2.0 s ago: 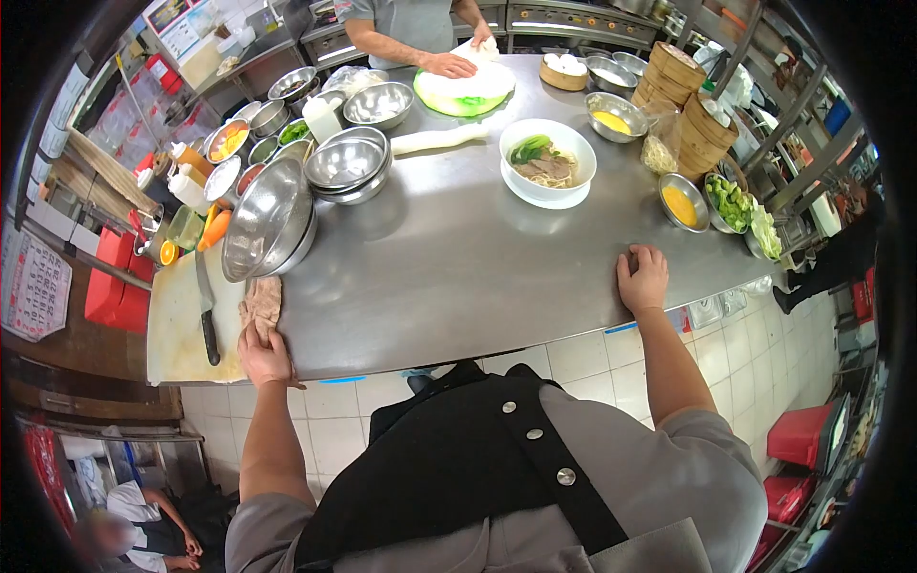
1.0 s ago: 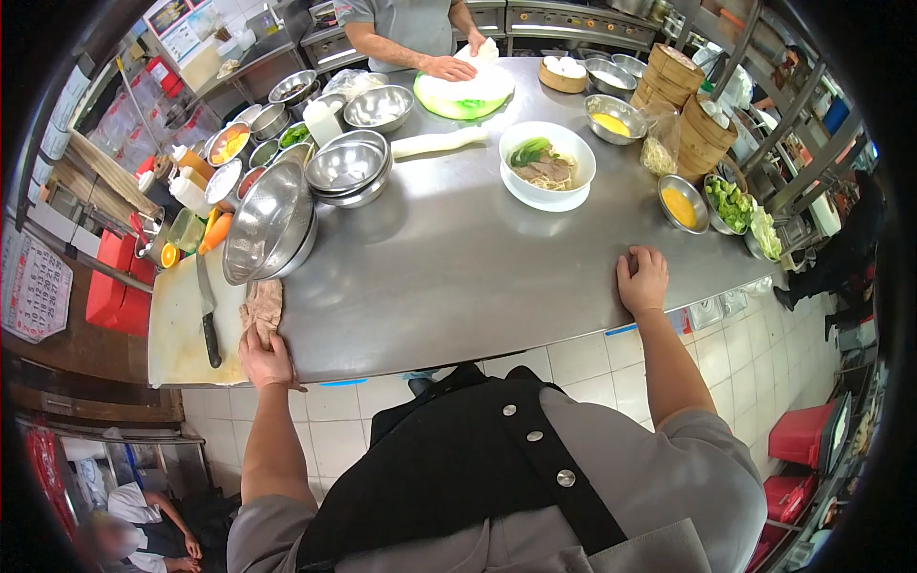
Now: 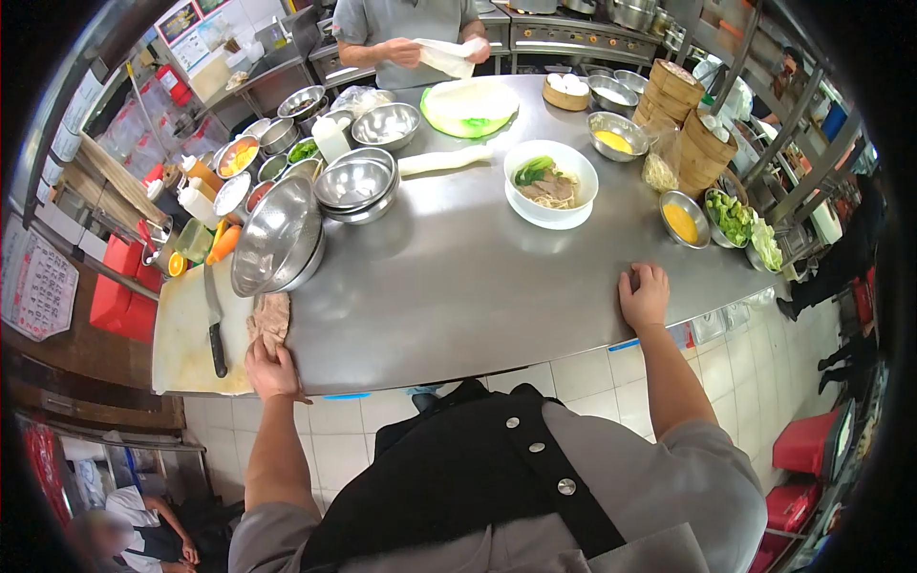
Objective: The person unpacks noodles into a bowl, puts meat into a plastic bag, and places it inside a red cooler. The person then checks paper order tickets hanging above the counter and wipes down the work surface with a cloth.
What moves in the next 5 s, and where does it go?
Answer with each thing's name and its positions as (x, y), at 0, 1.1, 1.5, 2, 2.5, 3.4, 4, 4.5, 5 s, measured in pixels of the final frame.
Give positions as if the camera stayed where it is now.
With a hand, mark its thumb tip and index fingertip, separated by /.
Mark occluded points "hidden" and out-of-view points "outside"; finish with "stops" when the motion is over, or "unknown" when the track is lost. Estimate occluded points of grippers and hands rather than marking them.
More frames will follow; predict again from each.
right hand: (625, 276)/(636, 268) (626, 277)/(636, 268) (626, 278)/(635, 268) (626, 276)/(636, 268) (629, 279)/(639, 271) (490, 324)/(498, 309) stops

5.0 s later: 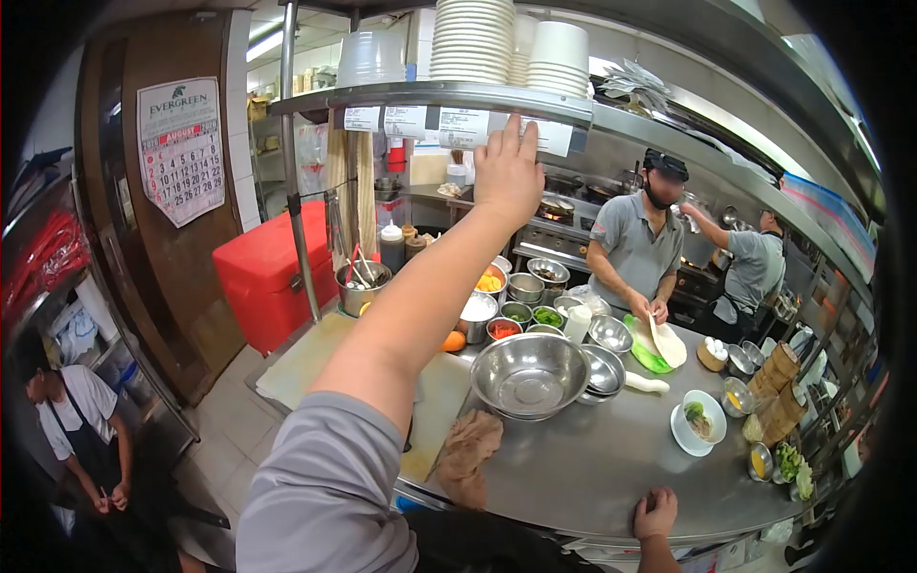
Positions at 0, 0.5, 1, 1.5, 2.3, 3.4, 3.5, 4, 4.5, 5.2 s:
short white order ticket: (513, 129) (529, 132) stops
left hand: (536, 167)/(534, 128) (531, 159)/(520, 158) (531, 136)/(540, 144) (536, 145)/(535, 150) (507, 158)/(506, 165) (474, 149)/(473, 150) (474, 148)/(474, 151) (465, 150)/(467, 150) (465, 155)/(466, 155) (468, 172)/(468, 172)

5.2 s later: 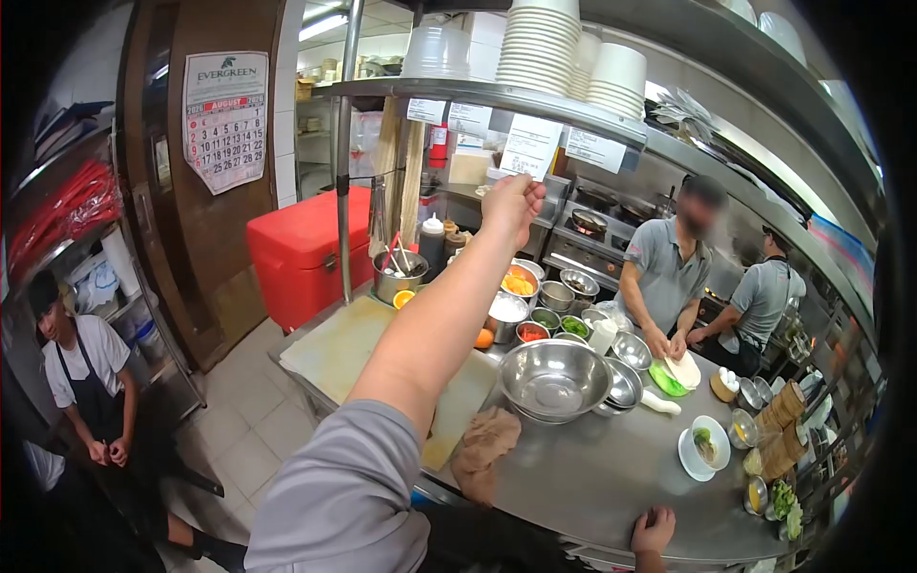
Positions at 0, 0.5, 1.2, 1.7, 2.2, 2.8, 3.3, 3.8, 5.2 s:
small white order ticket: (426, 110) (426, 110) (426, 110) (426, 110) (426, 110) (426, 110) (426, 110) (426, 110) (504, 123)
medium white order ticket: (468, 119) (468, 119) (468, 119) (468, 119) (468, 119) (473, 124) (532, 139) (543, 136) (543, 136)
long white order ticket: (530, 148) (541, 149) (549, 149) (570, 149) stops
left hand: (526, 175)/(525, 176) (535, 178)/(534, 177) (540, 179)/(542, 180) (560, 169)/(563, 170) (533, 163)/(529, 167) (473, 141)/(476, 142) (530, 158)/(532, 157) (481, 141)/(456, 134) (507, 168)/(503, 138)

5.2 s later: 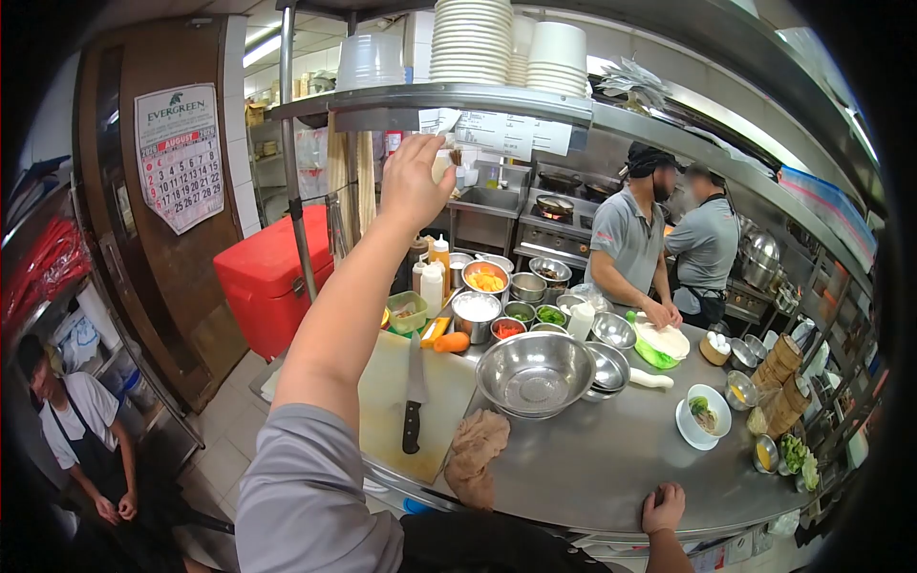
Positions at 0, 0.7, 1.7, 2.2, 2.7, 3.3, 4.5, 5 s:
left hand: (448, 169)/(440, 138) (458, 161)/(454, 128) (453, 179)/(454, 133) (451, 168)/(448, 131) (528, 500)/(541, 493) (529, 553)/(583, 565) (515, 568)/outside (538, 565)/outside

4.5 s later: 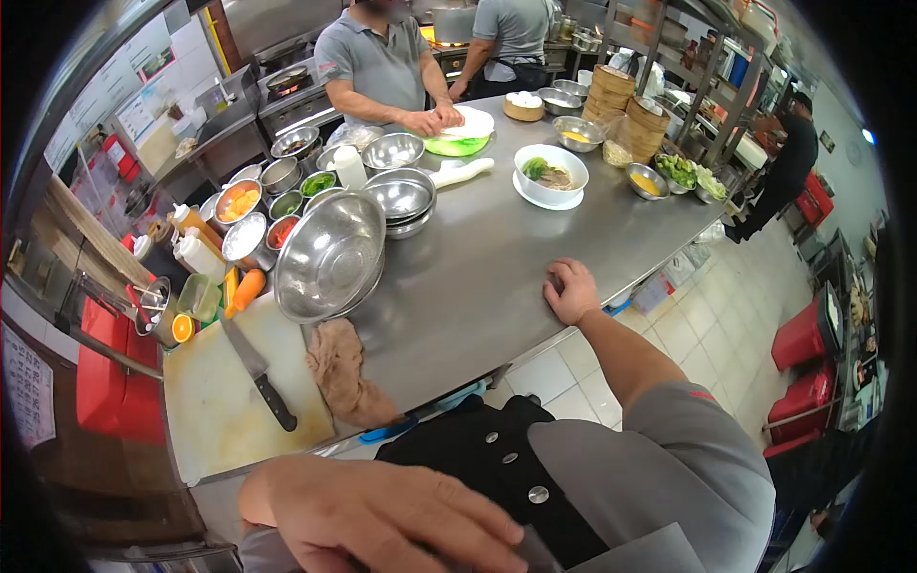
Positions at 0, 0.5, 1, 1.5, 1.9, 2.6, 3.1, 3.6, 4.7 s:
left hand: outside outside (334, 468)/(344, 416) (231, 409)/(206, 398) (250, 412)/(225, 402) unknown

